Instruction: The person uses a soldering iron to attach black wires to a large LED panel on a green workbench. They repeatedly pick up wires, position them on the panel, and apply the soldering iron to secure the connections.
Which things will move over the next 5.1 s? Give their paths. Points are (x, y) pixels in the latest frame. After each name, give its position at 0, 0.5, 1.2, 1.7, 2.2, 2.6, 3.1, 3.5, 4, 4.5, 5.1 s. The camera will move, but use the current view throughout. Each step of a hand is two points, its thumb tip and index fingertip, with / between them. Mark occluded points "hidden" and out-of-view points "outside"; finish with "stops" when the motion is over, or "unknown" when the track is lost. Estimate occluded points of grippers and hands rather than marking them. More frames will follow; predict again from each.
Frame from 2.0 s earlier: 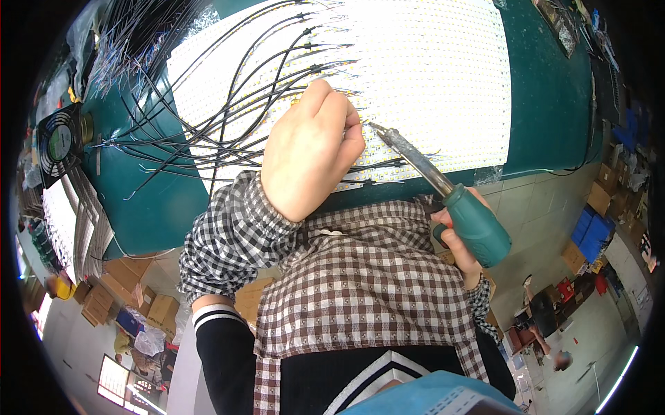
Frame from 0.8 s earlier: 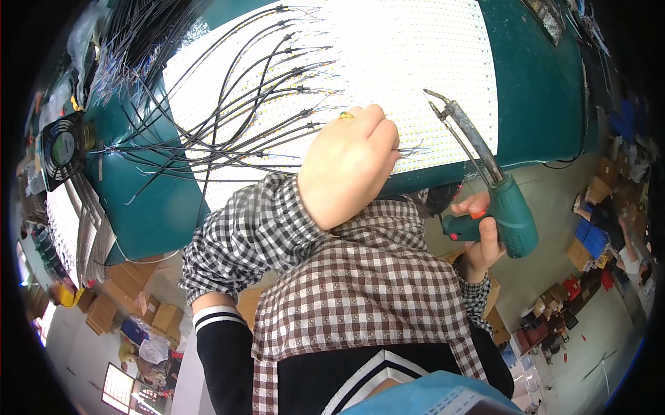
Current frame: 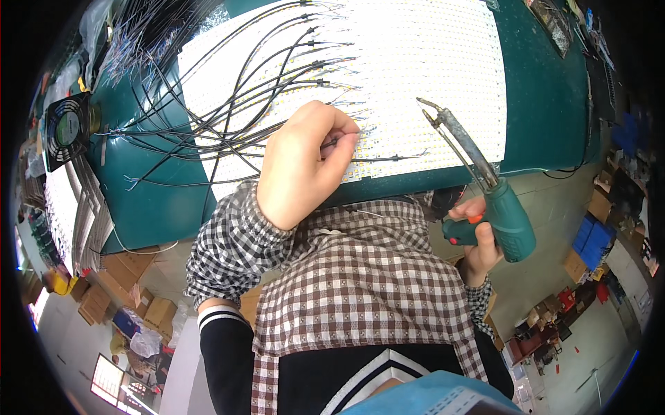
green soldering gun: (497, 193) (494, 194) (464, 206) (456, 207) (459, 207) (454, 206) (458, 183) (481, 197) (486, 200) (487, 199) (449, 133)
left hand: (350, 138)/(347, 132) (345, 137)/(340, 132) (347, 135)/(340, 136) (347, 136)/(343, 134) (350, 138)/(344, 137) (338, 138)/(333, 131) (347, 134)/(341, 132) (357, 133)/(350, 126) (359, 140)/(356, 137) (363, 145)/(364, 139) (377, 156)/(372, 147)
right hand: (481, 225)/(474, 202) (479, 225)/(471, 195) (441, 240)/(457, 194) (431, 242)/(453, 195) (435, 241)/(455, 194) (430, 238)/(452, 193) (442, 218)/(465, 179) (467, 227)/(468, 192) (472, 230)/(467, 197) (474, 231)/(466, 192) (461, 182)/(429, 149)

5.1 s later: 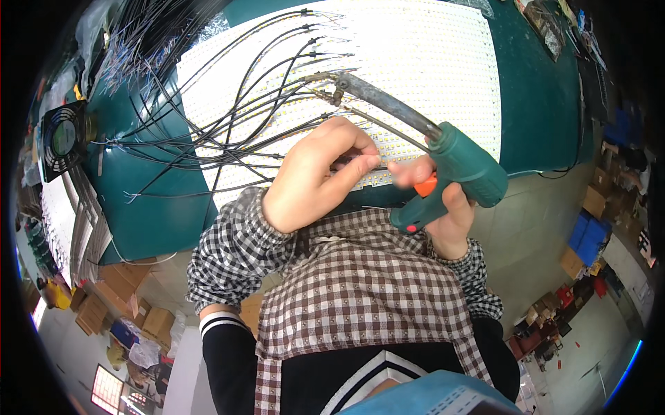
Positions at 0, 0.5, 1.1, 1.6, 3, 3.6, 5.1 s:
green soldering gun: (443, 140) (431, 141) (489, 189) (464, 210) (459, 212) (495, 203) (486, 207)
black wire: (255, 183) (255, 183) (255, 183) (255, 183) (255, 183) (268, 171) (247, 173)
left hand: (373, 164)/(367, 155) (364, 156)/(358, 150) (356, 144)/(351, 139) (356, 144)/(352, 141) (355, 143)/(351, 139) (369, 174)/(373, 166) (351, 158)/(345, 158)
right hand: (455, 187)/(423, 155) (444, 191)/(414, 148) (484, 228)/(467, 195) (451, 246)/(448, 214) (437, 247)/(447, 206) (483, 235)/(474, 212) (472, 241)/(464, 210)

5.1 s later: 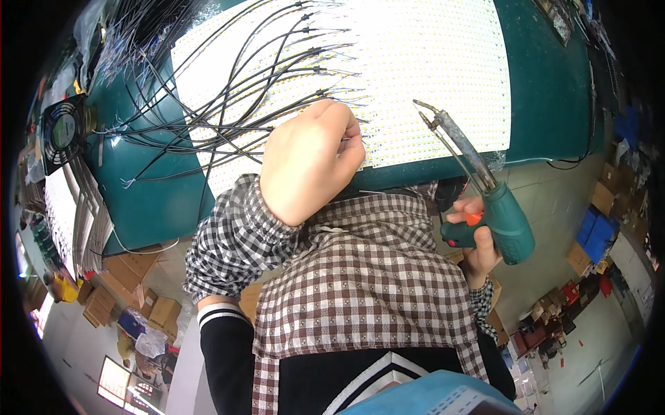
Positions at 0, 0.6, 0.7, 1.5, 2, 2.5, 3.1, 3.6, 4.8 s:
green soldering gun: (496, 194) (476, 203) (473, 204) (459, 207) (465, 207) (468, 201) (463, 206) stops
right hand: (481, 230)/(472, 197) (459, 241)/(464, 197) (456, 243)/(464, 193) (437, 246)/(458, 195) (442, 244)/(459, 193) (447, 240)/(464, 188) (443, 244)/(460, 192) stops

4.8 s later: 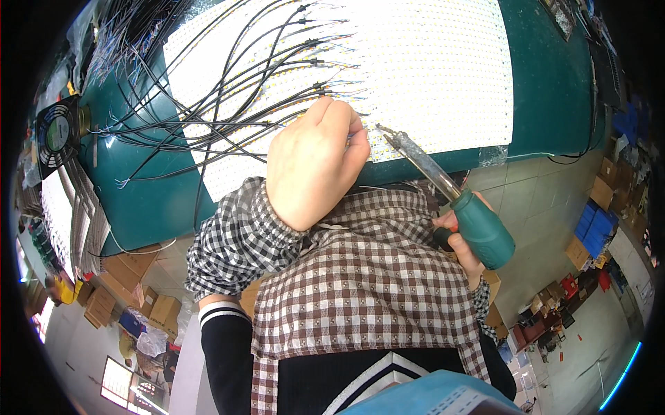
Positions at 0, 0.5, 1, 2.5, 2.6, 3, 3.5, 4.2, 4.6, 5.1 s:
green soldering gun: (463, 201) (469, 200) (466, 203) (464, 204) (464, 204) (476, 203) (487, 201) (483, 202) (471, 210) (460, 212)
black wire: (242, 150) (242, 150) (242, 150) (242, 150) (242, 150) (242, 150) (249, 150) (231, 168) stops
left hand: (356, 132)/(349, 128) (354, 139)/(353, 136) (353, 135)/(352, 132) (356, 132)/(352, 129) (357, 133)/(351, 130) (349, 149)/(358, 137) (360, 190)/(365, 182) (352, 148)/(349, 146) stops
right hand: (440, 242)/(460, 190) (450, 241)/(462, 187) (442, 243)/(458, 192) (443, 246)/(461, 191) (441, 246)/(461, 192) (455, 241)/(462, 196) (473, 234)/(466, 213) (470, 238)/(465, 202) (450, 251)/(463, 197) (440, 250)/(464, 201)

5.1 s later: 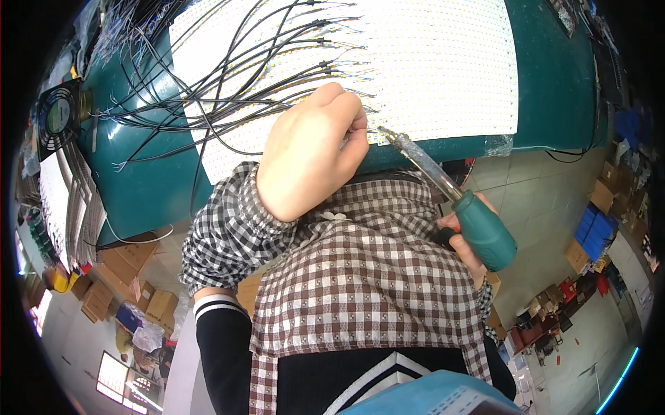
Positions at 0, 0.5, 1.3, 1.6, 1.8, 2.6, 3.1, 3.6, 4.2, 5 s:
green soldering gun: (464, 202) (461, 203) (476, 201) (476, 201) (475, 201) (463, 203) (462, 204) (474, 201) (527, 150) (549, 174)
black wire: (229, 146) (228, 149) (228, 144) (231, 140) (231, 140) (232, 141) (233, 140) (227, 141) (245, 138) (245, 138)
left hand: (357, 130)/(351, 127) (354, 128)/(351, 126) (355, 134)/(353, 131) (361, 134)/(357, 129) (362, 130)/(358, 129) (361, 130)/(357, 129) (360, 130)/(356, 129) (362, 131)/(359, 128) outside outside
right hand: (443, 241)/(468, 192) (435, 239)/(461, 195) (454, 238)/(473, 186) (456, 239)/(471, 188) (454, 241)/(460, 199) (440, 242)/(465, 193) (437, 241)/(461, 196) (457, 235)/(464, 195) (520, 182)/(503, 164) (545, 204)/(522, 182)

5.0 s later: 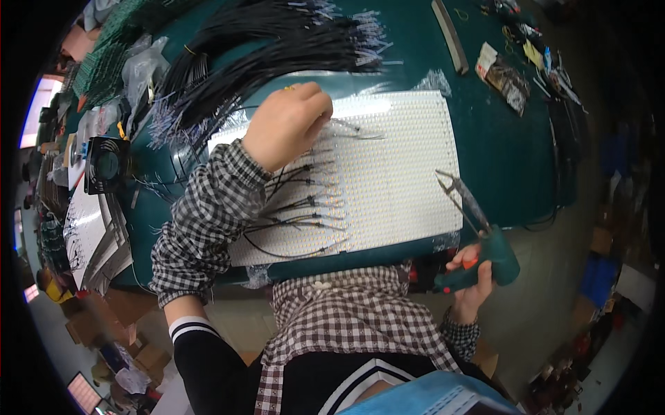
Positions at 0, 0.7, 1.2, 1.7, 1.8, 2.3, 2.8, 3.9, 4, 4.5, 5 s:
green soldering gun: (490, 238) (483, 248) (461, 251) (440, 262) (435, 264) stops
black wire: (249, 107) (257, 173) (264, 214) (274, 216) (275, 216) (274, 217) hidden (276, 215) stops
left hand: (323, 109)/(325, 103) (334, 168)/(339, 164) (341, 232)/(340, 230) (351, 229)/(350, 228) stops
right hand: (488, 261)/(471, 249) (478, 276)/(469, 249) (455, 278)/(443, 254) (431, 289)/(430, 266) (425, 290)/(428, 263) (414, 294)/(430, 258) (411, 295)/(429, 258) (423, 291)/(435, 255) (423, 291)/(434, 255) (420, 292)/(426, 264) (417, 293)/(431, 256)

